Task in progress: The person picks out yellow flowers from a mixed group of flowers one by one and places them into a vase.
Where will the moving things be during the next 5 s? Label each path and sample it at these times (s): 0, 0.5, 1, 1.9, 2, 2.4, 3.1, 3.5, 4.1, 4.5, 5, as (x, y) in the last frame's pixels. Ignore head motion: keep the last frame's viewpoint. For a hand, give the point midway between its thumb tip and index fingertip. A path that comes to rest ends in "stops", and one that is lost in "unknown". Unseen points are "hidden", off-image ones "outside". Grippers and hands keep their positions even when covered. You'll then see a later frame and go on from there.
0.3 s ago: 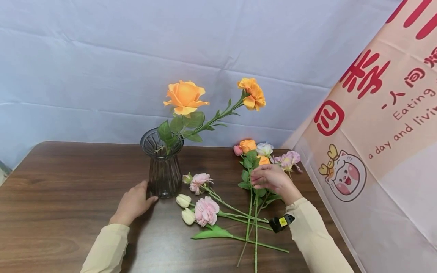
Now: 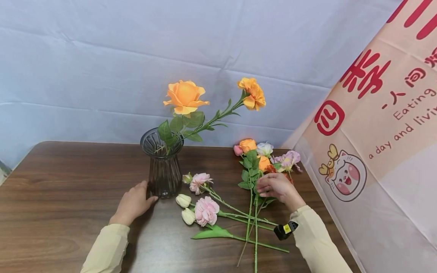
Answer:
yellow-orange rose with long leafy stem: (257, 194) (257, 194) (257, 194) (258, 188) (258, 188) (259, 188) (260, 186) (260, 184) (262, 180) (260, 178) (258, 177)
right hand: (262, 181) (264, 189) (262, 198) (261, 205) (262, 204) (262, 204) (262, 200) (262, 197) (265, 193) (263, 189) (261, 187)

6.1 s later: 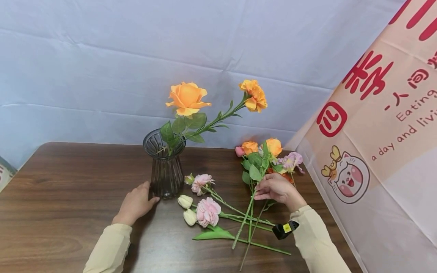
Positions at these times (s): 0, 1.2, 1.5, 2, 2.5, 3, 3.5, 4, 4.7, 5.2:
yellow-orange rose with long leafy stem: (261, 174) (259, 174) (258, 172) (257, 168) (259, 165) (259, 162) (256, 159) (253, 154) (252, 141) (250, 132)
right hand: (263, 185) (261, 182) (260, 179) (260, 174) (257, 172) (256, 169) (254, 165) (251, 158) (249, 144) (246, 134)

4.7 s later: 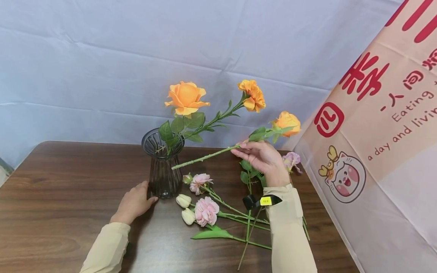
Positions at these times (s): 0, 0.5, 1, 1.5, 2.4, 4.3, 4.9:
yellow-orange rose with long leafy stem: (250, 141) (248, 131) (248, 128) (246, 127) (240, 119) (226, 115) (221, 114)
right hand: (247, 143) (245, 133) (241, 130) (235, 132) (231, 126) (213, 125) (208, 127)

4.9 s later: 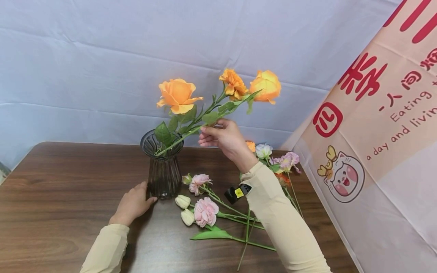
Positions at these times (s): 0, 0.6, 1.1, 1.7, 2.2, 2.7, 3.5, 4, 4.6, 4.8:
yellow-orange rose with long leafy stem: (220, 114) (218, 115) (216, 116) (214, 114) (211, 117) (206, 120) (206, 121) (205, 126) stops
right hand: (208, 128) (205, 131) (203, 132) (200, 133) (196, 137) (193, 141) (196, 142) (200, 144) (209, 149) (214, 150)

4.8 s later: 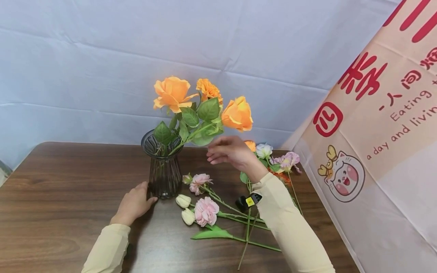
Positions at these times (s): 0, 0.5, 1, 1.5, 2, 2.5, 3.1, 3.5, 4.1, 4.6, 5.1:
right hand: (214, 149) (229, 156) (244, 166) (254, 177) (257, 186) (257, 190) stops

